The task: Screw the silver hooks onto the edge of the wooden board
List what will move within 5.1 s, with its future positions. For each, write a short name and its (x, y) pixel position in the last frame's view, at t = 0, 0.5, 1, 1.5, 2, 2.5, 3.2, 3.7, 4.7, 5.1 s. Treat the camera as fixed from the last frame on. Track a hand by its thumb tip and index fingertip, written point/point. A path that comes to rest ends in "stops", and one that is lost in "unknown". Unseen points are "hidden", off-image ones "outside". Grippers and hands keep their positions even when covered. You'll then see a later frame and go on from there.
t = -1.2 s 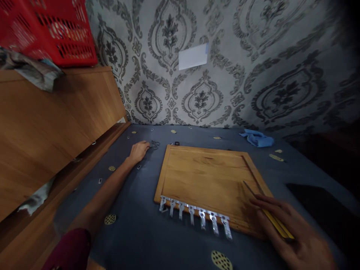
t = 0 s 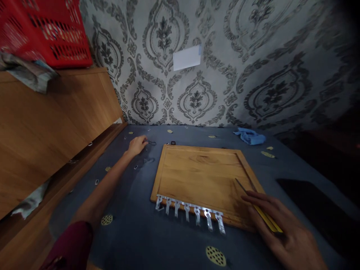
yellow-handled screwdriver: (259, 208) (260, 209) (258, 209) (256, 210) (266, 208) (262, 206) (250, 195) stops
silver hook: (147, 160) (147, 160) (147, 160) (147, 160) (147, 161) (202, 196) (231, 226) (240, 239) (228, 228) (229, 226)
left hand: (149, 145)/(147, 141) (150, 144)/(150, 139) (150, 141)/(149, 138) (147, 153)/(145, 150) (147, 161)/(145, 160) (207, 194)/(205, 193) (240, 223)/(240, 224) (227, 216)/(233, 211) (236, 242)/(234, 211) (233, 240)/(232, 215)
right hand: (248, 211)/(242, 201) (248, 211)/(241, 201) (247, 211)/(241, 201) (247, 210)/(238, 200) (259, 205)/(252, 200) (257, 207)/(249, 201) (253, 235)/(254, 255) (240, 242)/(254, 268) (234, 230)/(244, 252) (237, 236)/(236, 242)

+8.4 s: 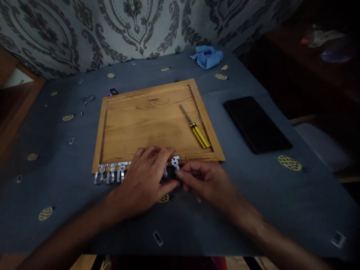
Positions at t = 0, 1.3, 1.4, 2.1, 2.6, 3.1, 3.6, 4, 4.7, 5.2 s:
right hand: (171, 171)/(182, 184) (175, 170)/(181, 185) (175, 170)/(182, 186) (193, 173)/(182, 167) (198, 176)/(175, 165) (197, 178)/(174, 169) stops

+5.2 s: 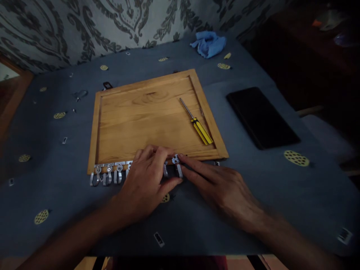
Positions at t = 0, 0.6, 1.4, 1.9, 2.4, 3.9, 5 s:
left hand: (176, 174)/(175, 159) (176, 174)/(175, 158) (176, 174)/(175, 158) (175, 173)/(174, 158) (175, 174)/(174, 156) (173, 174)/(173, 157) (68, 121)/(65, 117)
right hand: (196, 176)/(177, 167) (195, 176)/(177, 166) (195, 176)/(176, 167) (194, 175)/(174, 168) (195, 175)/(176, 168) (197, 174)/(175, 168) (197, 168)/(175, 164)

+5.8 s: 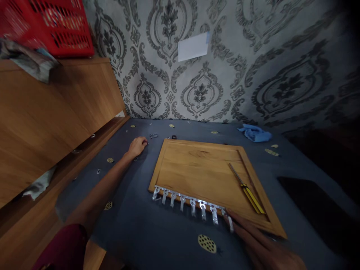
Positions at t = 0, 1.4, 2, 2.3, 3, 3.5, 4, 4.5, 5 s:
small screw: hidden hidden hidden (222, 205) (225, 211) (227, 212) (224, 211) stops
right hand: (250, 240)/(224, 218) (251, 238)/(221, 217) (247, 239)/(223, 221) (248, 239)/(222, 219) (246, 240)/(225, 223) (245, 239)/(226, 225) stops

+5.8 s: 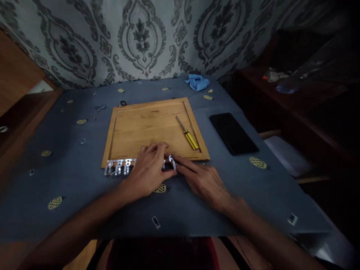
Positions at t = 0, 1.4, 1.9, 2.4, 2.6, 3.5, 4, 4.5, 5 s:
yellow-handled screwdriver: (187, 133) (196, 129) (208, 131) (195, 135) (193, 138) (186, 140) (184, 139) (178, 135) (184, 138)
right hand: (184, 171)/(172, 166) (203, 130)/(208, 130) (222, 108)/(223, 117) (205, 124)/(206, 127) (201, 125)/(202, 129) (184, 135)/(184, 125) (178, 139)/(179, 131) (166, 137)/(177, 125) (171, 139)/(187, 137)

